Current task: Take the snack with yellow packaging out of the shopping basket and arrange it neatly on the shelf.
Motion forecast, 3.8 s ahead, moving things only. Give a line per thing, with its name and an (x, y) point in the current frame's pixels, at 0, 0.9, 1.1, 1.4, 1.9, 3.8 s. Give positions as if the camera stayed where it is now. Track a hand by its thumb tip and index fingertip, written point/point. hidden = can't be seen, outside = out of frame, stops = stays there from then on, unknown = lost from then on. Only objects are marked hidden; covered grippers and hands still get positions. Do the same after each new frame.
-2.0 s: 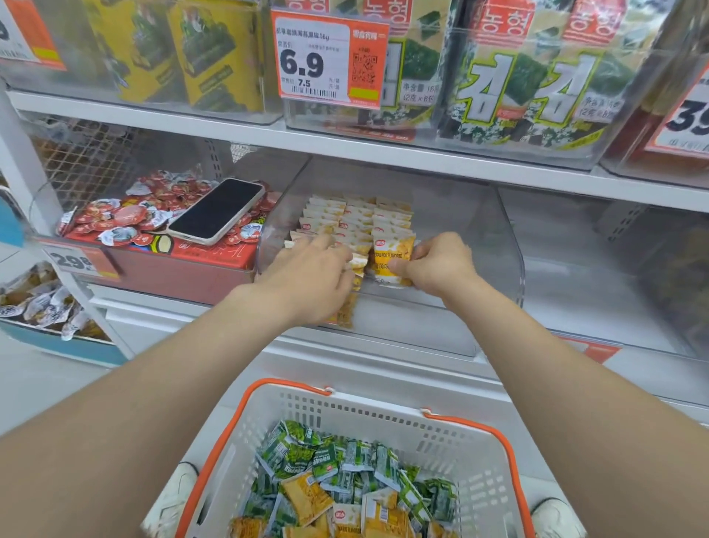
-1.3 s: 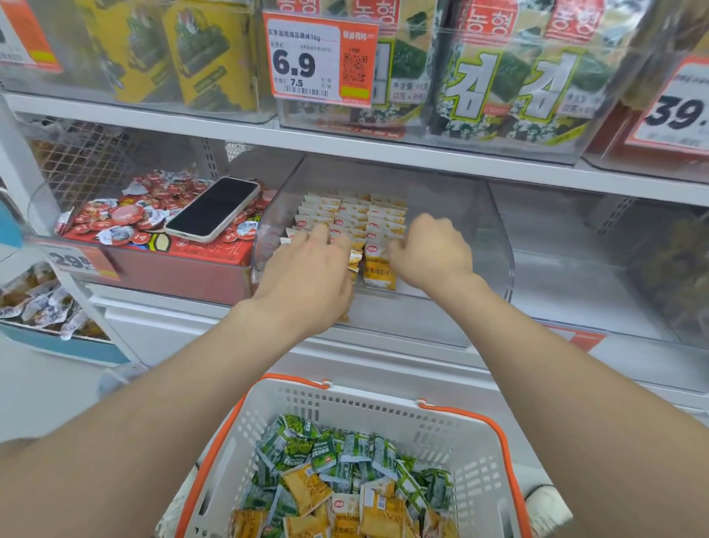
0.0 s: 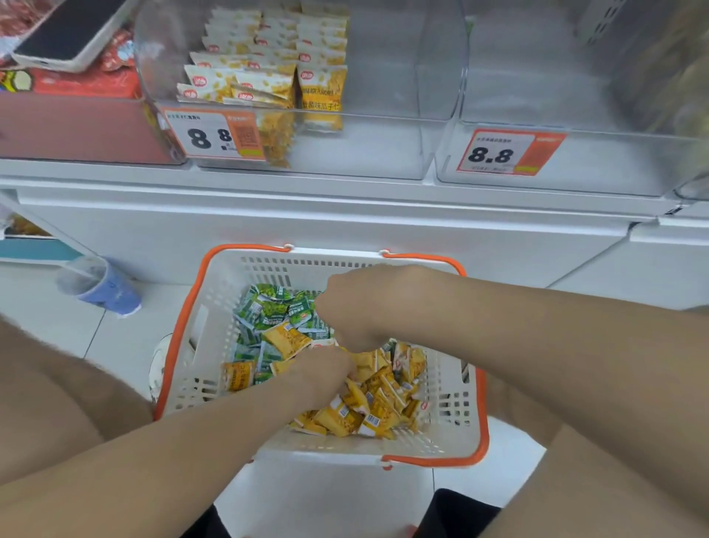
yellow snack packet: hidden (321, 155) (318, 146) (307, 66) (321, 107) (315, 95)
left hand: (339, 381)/(345, 378) (311, 182)/(321, 180) (304, 170)/(308, 170) (267, 97)/(260, 93) (275, 155)/(265, 95) (334, 404)/(338, 391)
right hand: (348, 319)/(355, 322) (314, 162)/(320, 133) (303, 142)/(313, 127) (304, 72)/(313, 51) (312, 110)/(330, 88) (379, 327)/(390, 336)

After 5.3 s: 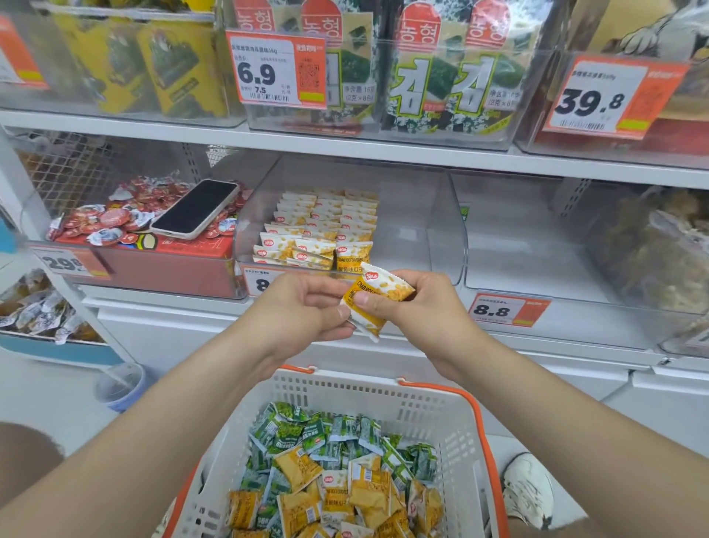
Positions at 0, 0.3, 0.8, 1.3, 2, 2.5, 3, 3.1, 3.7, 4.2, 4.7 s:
yellow snack packet: (374, 298) (366, 292) (374, 237) (351, 269) stops
yellow snack packet: (297, 467) (297, 467) (297, 467) (297, 467) (297, 467) (297, 467) hidden hidden hidden (341, 411) (351, 306)
left hand: (346, 314)/(350, 296) (342, 310)/(339, 294) (308, 274)/(322, 251) (306, 293)/(318, 246) (305, 301)/(315, 250) (310, 369)/(310, 368) (273, 482)/(307, 452) (273, 490)/(319, 460) (279, 493)/(312, 453) (346, 409)/(339, 414) (352, 291)/(371, 307)
right hand: (359, 297)/(363, 291) (358, 282)/(356, 281) (363, 240)/(381, 231) (343, 273)/(370, 267) (354, 273)/(371, 253) (335, 382)/(343, 388) (347, 430)/(346, 437) (345, 428)/(342, 434) (338, 421)/(333, 418) (372, 378)/(350, 374) (356, 313)/(357, 296)

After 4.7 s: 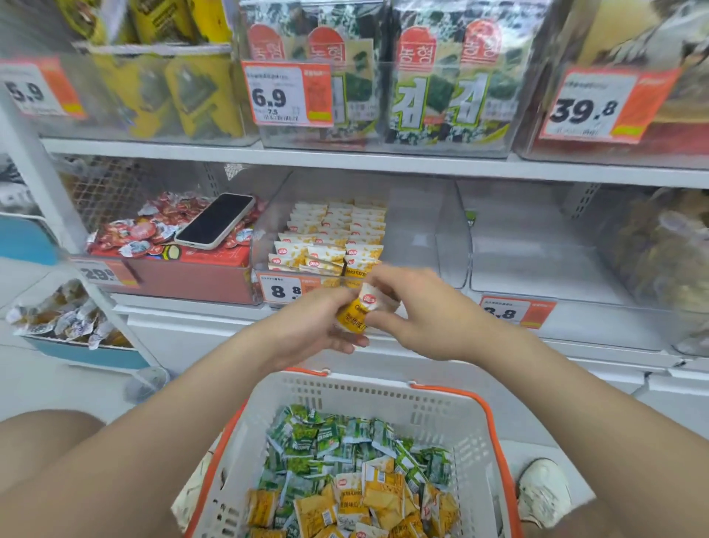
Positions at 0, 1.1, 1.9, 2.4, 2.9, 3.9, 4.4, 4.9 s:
yellow snack packet: (360, 310) (369, 262) (349, 282) (353, 294) stops
yellow snack packet: outside outside outside outside (291, 497) (344, 402) (365, 285) (360, 281)
left hand: (360, 295)/(378, 310) (326, 288)/(329, 264) (331, 292)/(327, 268) (283, 461)/(283, 466) (262, 533)/(272, 525) (337, 399)/(340, 395) (349, 281)/(361, 293) (348, 260)/(351, 265)
right hand: (363, 316)/(364, 300) (363, 267)/(369, 253) (353, 259)/(364, 265) (330, 463)/(338, 470) (319, 454)/(315, 458) (364, 384)/(356, 362) (362, 281)/(379, 285) (354, 281)/(355, 269)

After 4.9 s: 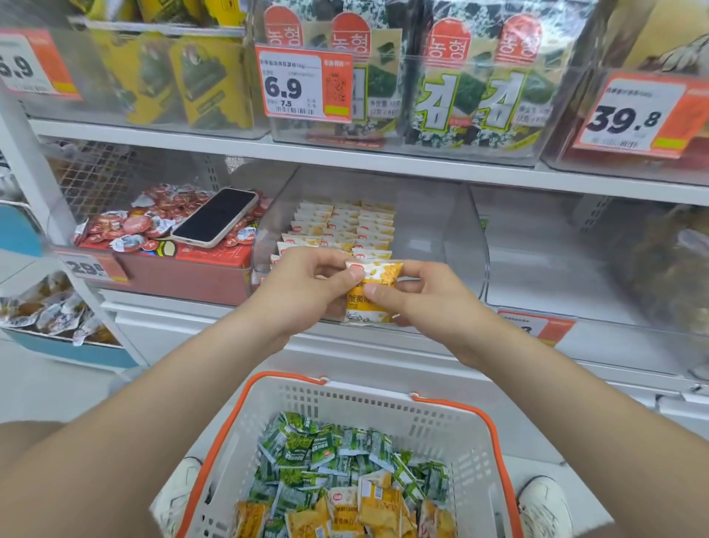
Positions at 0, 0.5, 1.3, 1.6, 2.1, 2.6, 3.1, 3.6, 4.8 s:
yellow snack packet: (371, 291) (369, 271) (360, 288) (357, 289) (359, 289) (358, 311) stops
yellow snack packet: (250, 519) (250, 519) (250, 519) (250, 519) (250, 519) (250, 519) (250, 519) hidden (375, 330)
left hand: (359, 267)/(362, 272) (317, 290)/(336, 279) (362, 274)/(364, 272) (362, 277)/(367, 275) (317, 273)/(321, 276) (319, 257)/(323, 263) (302, 476)/(292, 461) (238, 515)/(251, 509) (370, 345)/(373, 336)
right hand: (366, 291)/(366, 278) (370, 272)/(377, 266) (387, 292)/(379, 280) (376, 277)/(372, 265) (362, 287)/(365, 271) (363, 262)/(376, 264) (355, 466)/(365, 469) (351, 468)/(348, 481) (380, 329)/(383, 309)

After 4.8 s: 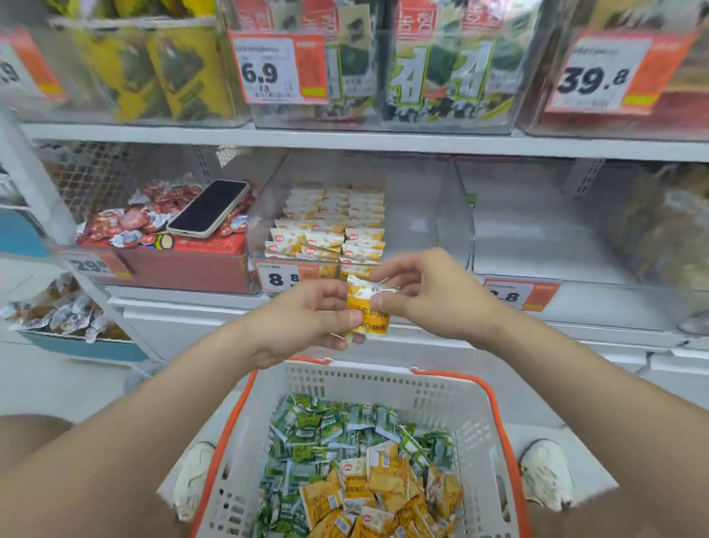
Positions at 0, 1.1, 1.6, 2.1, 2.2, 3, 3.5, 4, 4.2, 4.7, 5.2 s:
yellow snack packet: (369, 306) (378, 263) (380, 268) (373, 263) (373, 257) (398, 216) (399, 223) (402, 220) (406, 217) (397, 209) (391, 209)
left hand: (361, 317)/(365, 309) (366, 266)/(360, 248) (361, 241)/(360, 242) (349, 228)/(356, 228) (347, 220)/(353, 220) (349, 268)/(343, 262) (342, 298)/(332, 287) (341, 303)/(329, 287) (344, 291)/(329, 278) (364, 267)/(349, 242) (353, 247)/(345, 248)
right hand: (369, 301)/(372, 283) (383, 266)/(393, 243) (381, 250)/(377, 254) (374, 245)/(368, 244) (372, 249)/(368, 241) (407, 223)/(417, 204) (410, 227)/(416, 207) (413, 223)/(422, 203) (419, 221)/(425, 194) (415, 209)/(409, 203) (400, 219)/(399, 212)

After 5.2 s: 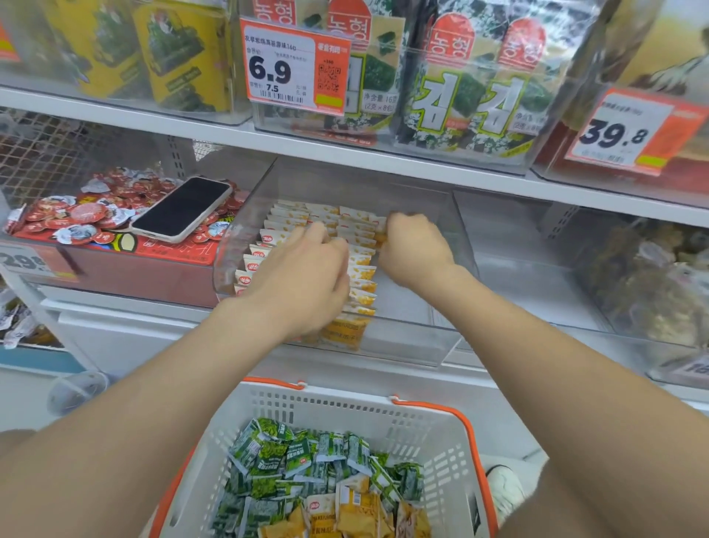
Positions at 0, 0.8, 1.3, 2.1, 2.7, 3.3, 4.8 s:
yellow snack packet: hidden hidden (371, 521) (362, 421) (371, 315) (386, 261) (386, 244)
left hand: (351, 273)/(341, 272) (305, 515)/(314, 511) outside/(357, 526) (374, 412)/(378, 411) (344, 320)/(346, 307) (313, 273)/(327, 264) (335, 275)/(336, 265)
right hand: (397, 244)/(396, 237) (378, 485)/(374, 491) (390, 461)/(391, 467) (360, 444)/(351, 394) (370, 316)/(373, 291) (379, 273)/(397, 248) (402, 255)/(387, 249)

